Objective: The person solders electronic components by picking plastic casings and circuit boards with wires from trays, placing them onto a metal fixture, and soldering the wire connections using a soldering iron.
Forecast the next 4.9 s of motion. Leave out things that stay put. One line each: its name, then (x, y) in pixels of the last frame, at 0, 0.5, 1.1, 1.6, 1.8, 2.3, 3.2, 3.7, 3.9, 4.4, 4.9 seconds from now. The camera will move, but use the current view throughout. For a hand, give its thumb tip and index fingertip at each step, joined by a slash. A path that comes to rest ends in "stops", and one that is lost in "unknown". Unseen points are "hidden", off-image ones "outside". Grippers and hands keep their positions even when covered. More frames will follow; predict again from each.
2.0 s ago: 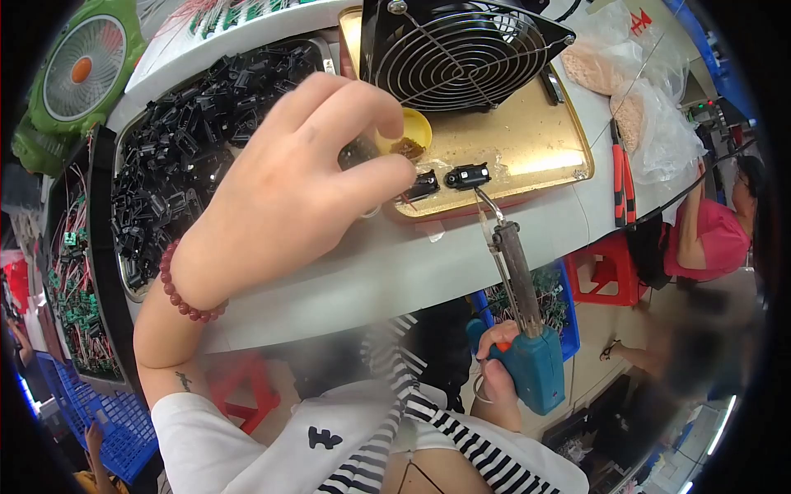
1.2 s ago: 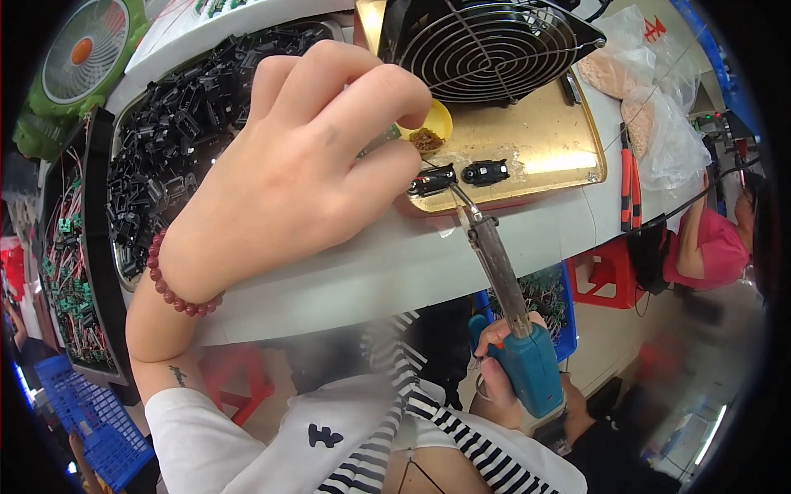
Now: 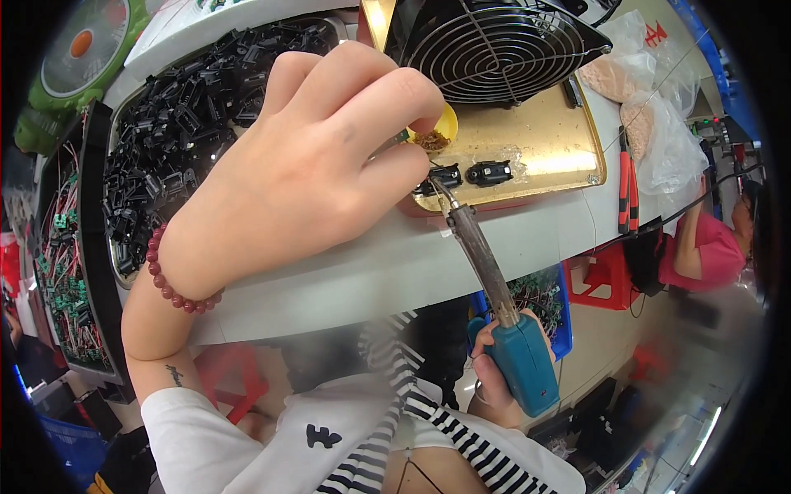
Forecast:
teal soldering gun: (508, 320) (516, 326) (507, 320) (520, 331) (524, 330) (550, 298) (553, 274) (550, 289) (552, 302) stops
green circuit boards with red wires: (399, 137) (400, 136) (404, 139) (405, 139) (402, 123) (179, 164) (85, 208) hidden hidden hidden hidden
left hand: (373, 186)/(389, 165) (375, 184)/(391, 163) (375, 184)/(391, 165) (377, 182)/(393, 163) (387, 184)/(404, 160) (419, 178)/(418, 145) (76, 199)/(69, 200) (262, 152)/(263, 124) (278, 159)/(281, 136) (285, 90)/(259, 90) (244, 8)/(243, 5)
right hand: (472, 357)/(488, 331) (475, 363)/(493, 342) (468, 355)/(484, 333) (472, 365)/(490, 347) (476, 364)/(488, 348) (523, 339)/(528, 310) (518, 319)/(533, 286) (514, 334)/(525, 292) (519, 341)/(527, 307) (514, 336)/(525, 304) (517, 345)/(528, 310)

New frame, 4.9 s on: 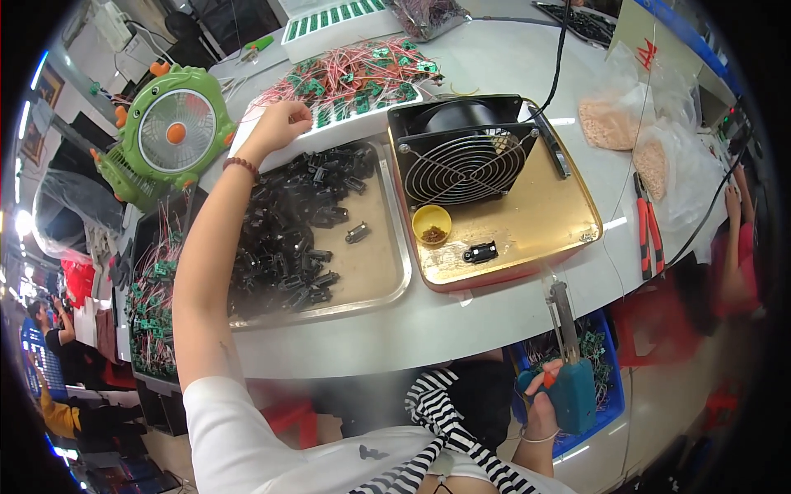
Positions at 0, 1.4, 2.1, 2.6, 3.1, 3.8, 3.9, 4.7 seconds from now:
green circuit boards with red wires: hidden hidden (294, 84) (227, 51) (393, 248) (404, 254) (405, 257) (417, 255)
left hand: (308, 127)/(306, 123) (334, 107)/(330, 100) (300, 95)/(295, 97) (208, 39)/(216, 44) (396, 266)/(407, 273) (423, 267)/(421, 260) (423, 270)/(420, 264) (423, 272)/(428, 273)

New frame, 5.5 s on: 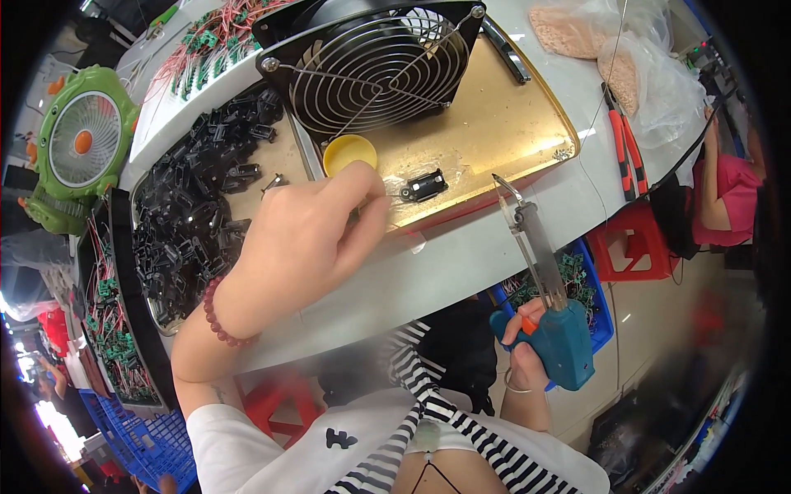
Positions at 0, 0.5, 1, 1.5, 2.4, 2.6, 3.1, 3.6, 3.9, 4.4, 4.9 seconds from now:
teal soldering gun: (555, 301) (536, 308) (527, 304) (526, 304) (533, 301) (542, 305) (549, 305) (545, 305) (544, 304) (545, 305) (522, 308)
green circuit boards with red wires: (353, 217) (369, 204) hidden hidden hidden hidden hidden (386, 171) (384, 171) (379, 169) hidden
left hand: (374, 204)/(370, 200) (397, 191)/(381, 195) (396, 193)/(387, 197) (396, 194)/(391, 198) (392, 195)/(389, 196) (389, 197)/(386, 197) (398, 204)/(401, 196) (371, 201)/(392, 177) (378, 202)/(404, 180) (377, 205)/(389, 185) (356, 185)/(366, 182)
right hand: (518, 349)/(531, 309) (499, 342)/(511, 323) (493, 340)/(505, 322) (491, 341)/(507, 318) (495, 338)/(504, 315) (500, 348)/(509, 311) (505, 352)/(517, 310) (504, 351)/(514, 309) (500, 351)/(509, 307) (503, 352)/(515, 310) (487, 345)/(505, 320)

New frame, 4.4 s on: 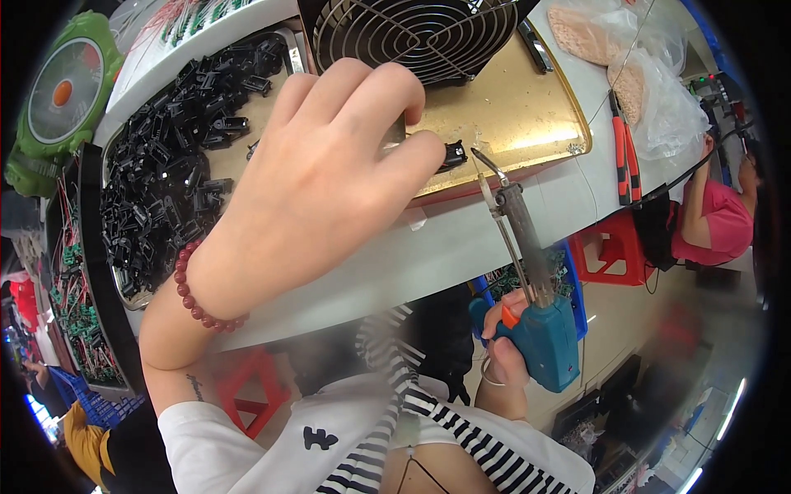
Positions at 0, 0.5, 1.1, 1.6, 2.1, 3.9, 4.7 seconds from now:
teal soldering gun: (541, 298) (517, 298) (515, 298) (515, 299) (517, 298) (519, 299) (543, 316)
left hand: (386, 173)/(407, 153) (366, 148)/(384, 145) (370, 158)/(396, 149) (374, 162)/(396, 157) (374, 163)/(393, 158) (371, 165)/(389, 161) (381, 176)/(411, 144)
right hand: (498, 343)/(509, 300) (479, 335)/(499, 310) (477, 333)/(496, 307) (476, 332)/(493, 307) (478, 335)/(497, 309) (481, 335)/(496, 314) (497, 347)/(511, 327)

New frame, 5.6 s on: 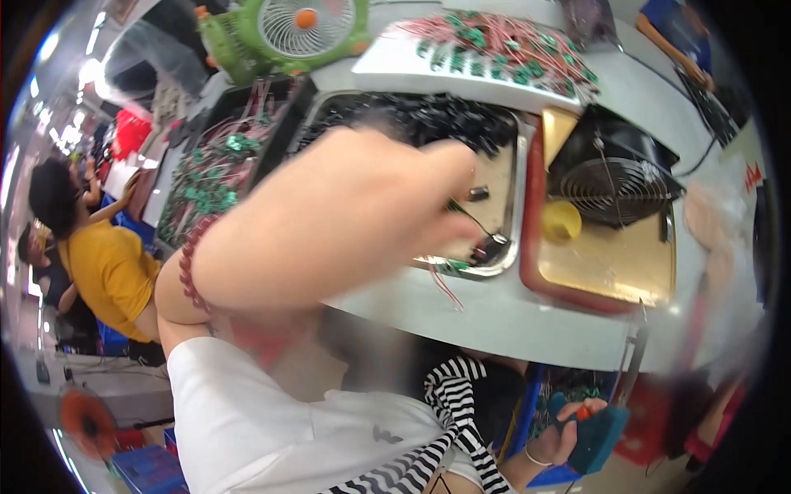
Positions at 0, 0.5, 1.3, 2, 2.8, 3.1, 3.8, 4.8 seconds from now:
teal soldering gun: (614, 401) (614, 379) (596, 392) (599, 407) (624, 407) (624, 409) stops
green circuit boards with red wires: (450, 253) (229, 60) hidden hidden hidden hidden hidden hidden
small yellow flux cup: hidden hidden (559, 217) (559, 225) (553, 121) (554, 118) (554, 118) hidden
black plastic casing: (476, 194) (476, 194) (476, 194) (476, 194) (476, 194) (476, 194) (557, 257) (542, 254)
left hand: (453, 222)/(429, 197) (206, 48)/(206, 60) (455, 218)/(450, 189) (529, 233)/(531, 204) (548, 135)/(537, 104) (523, 126)/(518, 100) (535, 256)/(548, 240) (484, 201)/(483, 196)
right hand: (569, 426)/(595, 401) (573, 407)/(599, 381) (553, 413)/(580, 390) (559, 424)/(585, 401) (577, 423)/(604, 401) (576, 425)/(604, 402) stops

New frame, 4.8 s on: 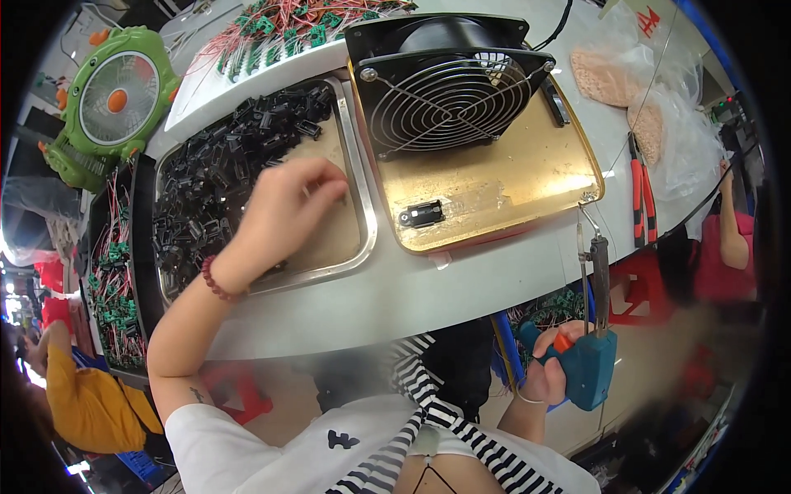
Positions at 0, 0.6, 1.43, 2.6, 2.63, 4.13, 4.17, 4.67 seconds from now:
black plastic casing: hidden (369, 198) (466, 200) stops
green circuit boards with red wires: hidden hidden hidden (243, 46) (244, 46) (141, 46) (156, 51) (335, 180)
left hand: (333, 186)/(331, 181) (362, 215)/(359, 202) (436, 216)/(449, 203) (238, 29)/(243, 36) (236, 22)/(241, 30) (100, 53)/(115, 48) (124, 64)/(137, 67) (321, 210)/(340, 196)

